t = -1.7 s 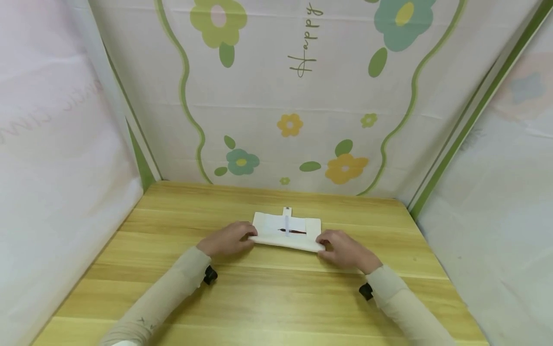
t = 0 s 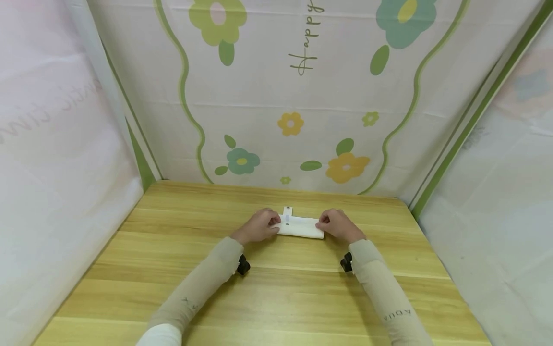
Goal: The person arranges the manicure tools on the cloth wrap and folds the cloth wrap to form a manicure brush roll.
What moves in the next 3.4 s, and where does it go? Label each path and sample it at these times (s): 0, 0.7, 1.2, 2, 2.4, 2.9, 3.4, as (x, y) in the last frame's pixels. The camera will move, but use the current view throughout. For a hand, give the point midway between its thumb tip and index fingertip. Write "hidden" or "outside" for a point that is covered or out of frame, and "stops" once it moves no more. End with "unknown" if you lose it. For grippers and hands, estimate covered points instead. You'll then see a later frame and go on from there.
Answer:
right hand: (319, 227) (296, 209) (290, 211) (289, 215) (288, 222) (286, 227) (285, 230)

